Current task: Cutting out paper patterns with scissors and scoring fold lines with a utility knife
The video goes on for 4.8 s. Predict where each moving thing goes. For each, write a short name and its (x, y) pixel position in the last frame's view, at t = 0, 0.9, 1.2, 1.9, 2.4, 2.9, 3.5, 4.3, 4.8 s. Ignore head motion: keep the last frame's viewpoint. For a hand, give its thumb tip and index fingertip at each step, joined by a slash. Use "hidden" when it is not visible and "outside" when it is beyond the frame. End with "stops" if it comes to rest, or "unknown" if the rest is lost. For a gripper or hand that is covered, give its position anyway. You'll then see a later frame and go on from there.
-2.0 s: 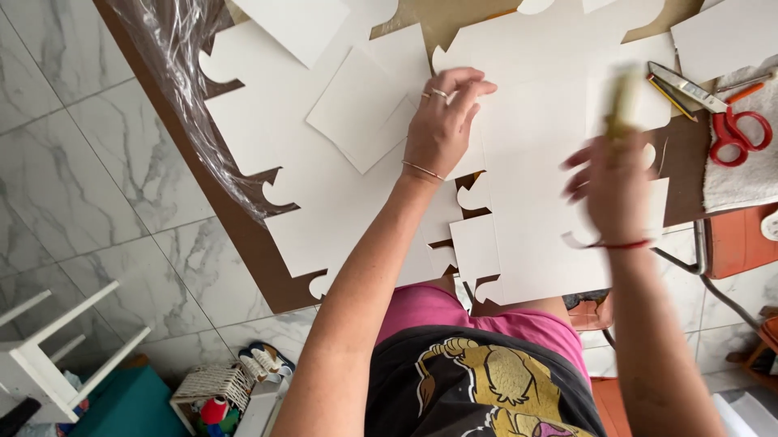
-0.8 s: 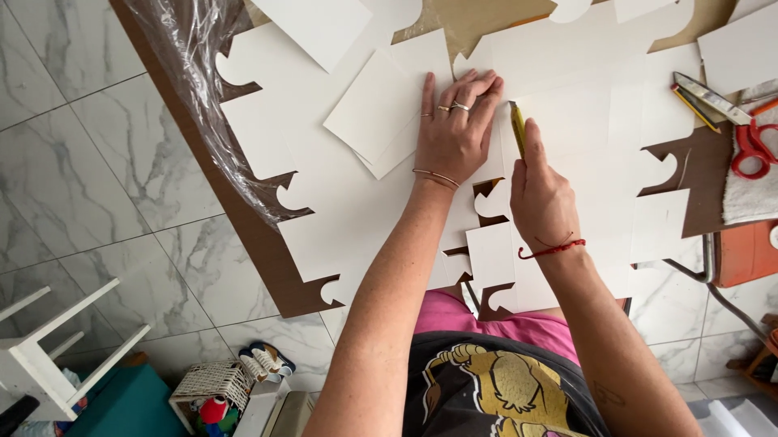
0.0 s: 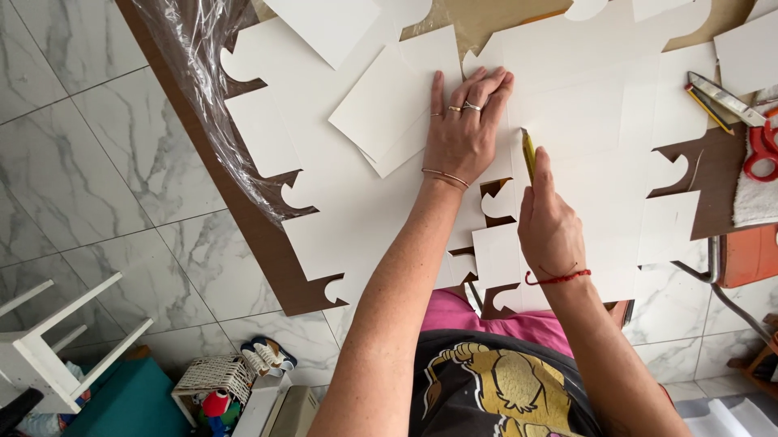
yellow utility knife: (529, 155) (531, 185) (532, 191) (640, 208) (655, 294) (770, 194) (639, 174) (622, 150) (615, 145)
white die-cut cardboard box template: (581, 155) (581, 155) (581, 155) (581, 155) (580, 178) (593, 170) (647, 137) stops
left hand: (490, 104)/(508, 75) (488, 100)/(508, 75) (487, 100)/(509, 76) (492, 103)/(517, 74) (518, 52)/(505, 42) (431, 160)/(419, 168) (472, 201)/(460, 206) (561, 209)/(579, 110) (564, 209)/(577, 110)
right hand: (531, 194)/(541, 152) (532, 221)/(542, 182) (532, 227)/(541, 188) (623, 236)/(617, 229) (643, 293)/(638, 287) (752, 214)/(755, 207) (634, 199)/(639, 190) (615, 183)/(641, 138) (612, 179)/(633, 136)

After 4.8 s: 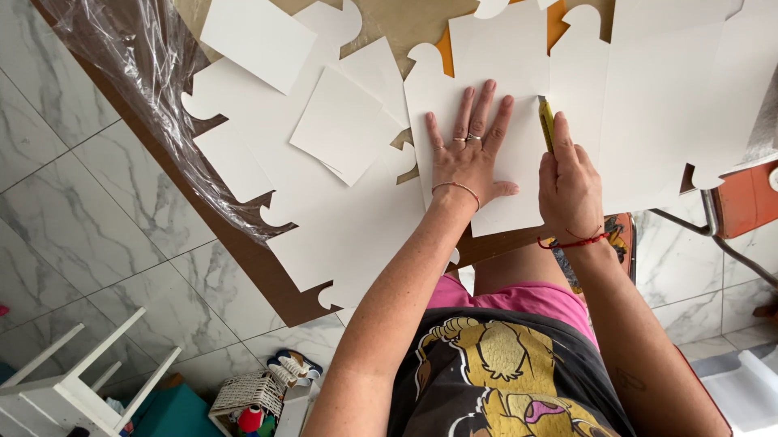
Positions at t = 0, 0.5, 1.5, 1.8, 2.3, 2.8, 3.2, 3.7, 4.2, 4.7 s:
yellow utility knife: (547, 126) (548, 125) (542, 140) (542, 147) (541, 159) (540, 168) (540, 179) (540, 192) (540, 202) (541, 206)
right hand: (550, 158)/(561, 116) (551, 158)/(561, 115) (546, 174)/(556, 133) (545, 182)/(556, 141) (545, 194)/(555, 154) (543, 201)/(553, 163) (543, 211)/(552, 173) (543, 225)/(551, 187) (541, 231)/(551, 197) (542, 238)/(552, 202)

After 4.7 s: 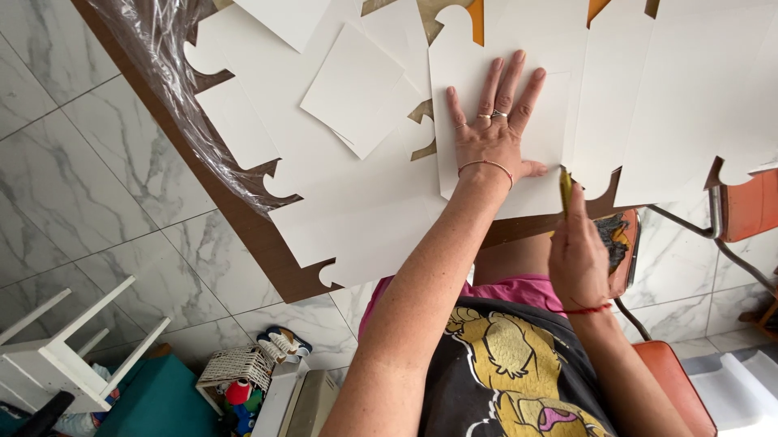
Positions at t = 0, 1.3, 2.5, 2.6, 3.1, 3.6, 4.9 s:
yellow utility knife: (566, 192) outside outside outside (604, 137) (588, 121) (519, 115)
white die-cut cardboard box template: (626, 95) (655, 117) (668, 78) (662, 96) (665, 71) (645, 68) (645, 68)
left hand: (548, 174)/(540, 74) (456, 155)/(444, 146) (478, 166)/(467, 162) (479, 176)/(467, 173) (476, 153)/(455, 134) (499, 160)/(494, 98) (511, 155)/(499, 89)
right hand: (563, 225)/(579, 188) (762, 206)/(770, 197) outside outside (598, 167)/(612, 123) (585, 150)/(602, 107) (527, 155)/(529, 104)

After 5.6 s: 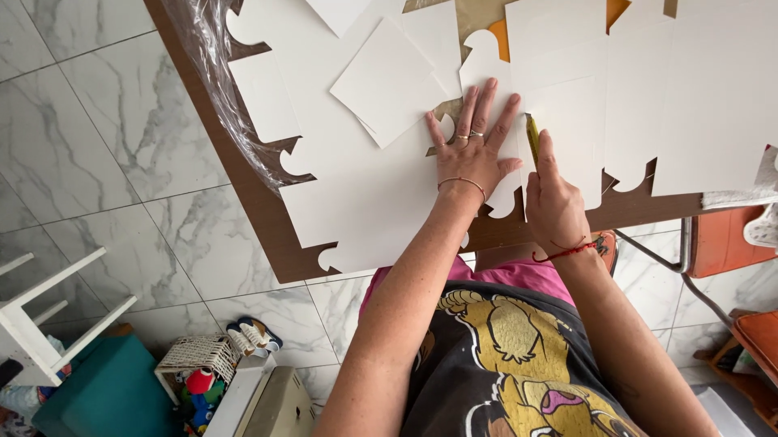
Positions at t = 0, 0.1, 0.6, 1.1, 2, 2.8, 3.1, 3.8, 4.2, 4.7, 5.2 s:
yellow utility knife: (534, 142) (534, 145) (535, 163) (536, 181) (537, 200) (607, 203) (661, 117) (640, 106) (624, 98) (625, 95) (629, 109)
white die-cut cardboard box template: (638, 100) (638, 100) (638, 100) (638, 100) (638, 100) (638, 100) (668, 92) (666, 82) stops
left hand: (519, 162)/(517, 100) (518, 162)/(517, 100) (523, 163)/(516, 101) (524, 164)/(516, 100) (524, 166)/(516, 100) (517, 158)/(515, 100) (533, 164)/(512, 133) (550, 137)/(522, 132) (559, 129)/(543, 141) (540, 132)/(529, 136) (549, 128)/(534, 135)
right hand: (535, 181)/(540, 138) (536, 183)/(541, 139) (536, 199)/(544, 156) (538, 216)/(546, 175) (538, 234)/(548, 195) (588, 232)/(591, 215) (638, 146)/(628, 137) (623, 122)/(617, 116) (610, 117)/(603, 109) (611, 113)/(609, 93) (629, 128)/(630, 98)

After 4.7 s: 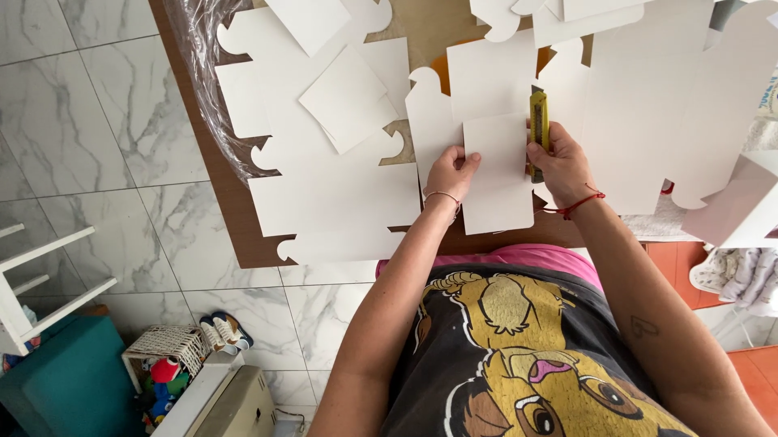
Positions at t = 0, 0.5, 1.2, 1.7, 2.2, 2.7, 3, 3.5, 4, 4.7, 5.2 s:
yellow utility knife: (539, 131) (541, 143) (549, 113) (546, 112) (546, 113) (548, 114) (553, 123) (491, 127) (488, 120) stops
left hand: (479, 156)/(473, 159) (478, 152)/(469, 158) (475, 150)/(463, 160) (474, 151)/(462, 159) (469, 153)/(463, 160) (471, 152)/(463, 158) (473, 149)/(464, 158) (472, 152)/(463, 155) (465, 138)/(460, 160) (466, 136)/(458, 163) (465, 136)/(457, 167)
right hand: (527, 145)/(526, 128) (540, 159)/(544, 134) (581, 117)/(553, 107) (579, 115)/(550, 106) (579, 114)/(552, 106) (581, 115)/(552, 106) (558, 146)/(555, 119) (515, 139)/(497, 121) (517, 121)/(491, 114) (518, 119)/(491, 113) (514, 114)/(488, 114)

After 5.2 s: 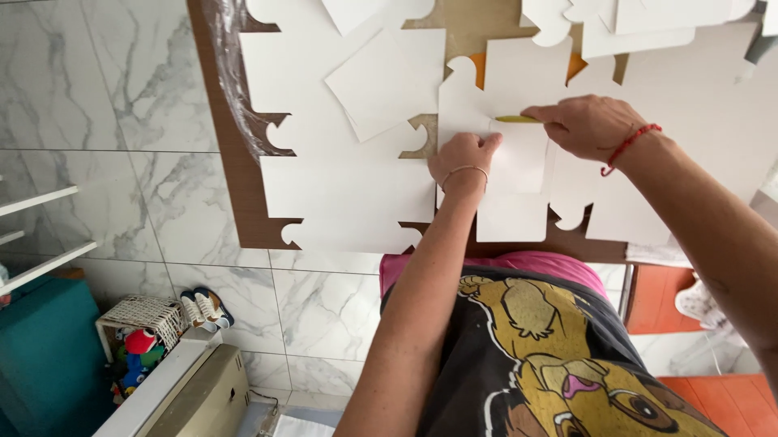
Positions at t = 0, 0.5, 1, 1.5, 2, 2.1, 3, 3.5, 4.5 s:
yellow utility knife: (523, 119) (527, 120) (598, 96) (575, 124) (587, 122) (587, 121) (590, 127) (601, 117) (566, 86)
white die-cut cardboard box template: (611, 138) (614, 140) (616, 139) (626, 138) (624, 139) (625, 138) (622, 131) (621, 135) (552, 133)
left hand: (497, 135)/(484, 166) (498, 136)/(486, 166) (498, 136)/(484, 165) (502, 152)/(502, 156) (498, 152)/(497, 156) (499, 152)/(497, 156) (513, 116)/(475, 74) (474, 138)/(427, 116) (499, 115)/(466, 92)
right hand: (556, 118)/(526, 115) (561, 118)/(530, 115) (596, 119)/(584, 115) (553, 142)/(555, 135) (557, 141)/(561, 139) (558, 138)/(563, 139) (560, 135)/(563, 134) (558, 133)/(567, 131) (563, 109)/(565, 84)

